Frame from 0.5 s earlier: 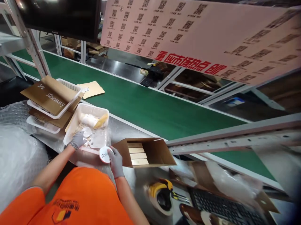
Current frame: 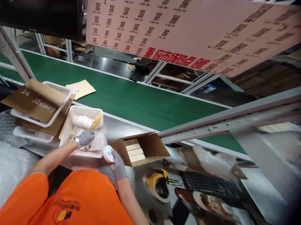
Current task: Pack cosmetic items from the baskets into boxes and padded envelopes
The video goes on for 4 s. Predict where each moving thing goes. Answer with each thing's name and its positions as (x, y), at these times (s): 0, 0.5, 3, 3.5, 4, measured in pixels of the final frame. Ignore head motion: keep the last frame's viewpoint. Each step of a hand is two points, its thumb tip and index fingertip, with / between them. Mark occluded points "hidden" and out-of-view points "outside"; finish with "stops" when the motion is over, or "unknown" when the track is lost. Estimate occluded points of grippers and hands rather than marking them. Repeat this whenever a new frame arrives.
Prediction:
round white Sbeauty container: hidden (113, 155) (89, 149) (77, 143) (77, 141)
small round clear-wrapped item: hidden hidden hidden (83, 134) (86, 129)
left hand: (92, 138)/(92, 140) (93, 137)/(95, 139) (87, 146)/(86, 148) (74, 142)/(75, 144) (75, 141)/(76, 143)

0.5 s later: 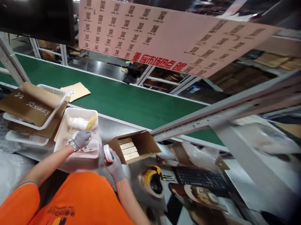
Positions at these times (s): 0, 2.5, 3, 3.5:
round white Sbeauty container: (108, 154) (85, 150) (72, 144) (73, 143)
small round clear-wrapped item: hidden hidden (79, 136) (82, 130)
left hand: (89, 138)/(91, 140) (83, 146)/(82, 148) (70, 144)/(71, 146) (70, 142)/(71, 145)
right hand: (111, 148)/(106, 155) (84, 145)/(88, 145) (79, 137)/(80, 136) (81, 130)/(84, 133)

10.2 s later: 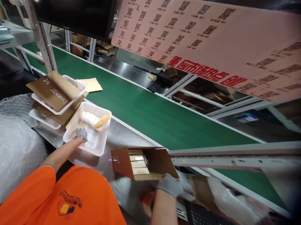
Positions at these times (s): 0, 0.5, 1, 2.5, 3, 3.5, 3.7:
white square blister pack: hidden hidden (67, 121) (71, 115) (71, 116) (70, 121) (76, 124)
orange-pink cosmetic pouch: hidden hidden hidden (91, 123) (91, 123) (104, 123) (109, 131)

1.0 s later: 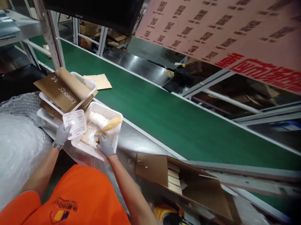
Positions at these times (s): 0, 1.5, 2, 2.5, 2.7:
white square blister pack: (75, 124) (79, 117) (79, 118) (78, 123) (85, 128)
orange-pink cosmetic pouch: hidden (100, 125) (100, 124) (116, 127) (121, 138)
left hand: (70, 124)/(70, 124) (75, 119)/(76, 120) (75, 120)/(76, 122) (73, 124)/(68, 117) (79, 129)/(75, 119)

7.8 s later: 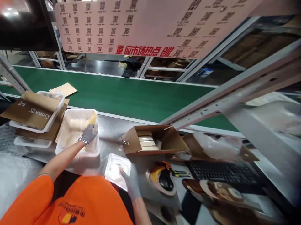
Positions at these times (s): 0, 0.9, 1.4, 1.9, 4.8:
yellow padded envelope: (92, 119) (114, 154) (112, 157) (108, 154) (100, 143)
left hand: (98, 132)/(98, 129) (103, 159)/(105, 155) (93, 148)/(95, 141) (106, 161)/(105, 163) (124, 176)/(120, 174)

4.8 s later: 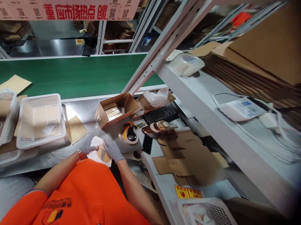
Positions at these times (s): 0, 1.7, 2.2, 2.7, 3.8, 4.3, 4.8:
white square blister pack: (100, 152) (97, 145) (97, 145) (95, 145) (93, 146) (98, 147) hidden
yellow padded envelope: (76, 129) (76, 129) (76, 129) (76, 129) (80, 138) (86, 137) (89, 139)
right hand: (104, 144)/(102, 140) (97, 158)/(100, 135) (99, 154)/(99, 142) (95, 151)/(97, 143) (92, 149)/(93, 139) (99, 147)/(100, 141) (98, 140)/(100, 142)

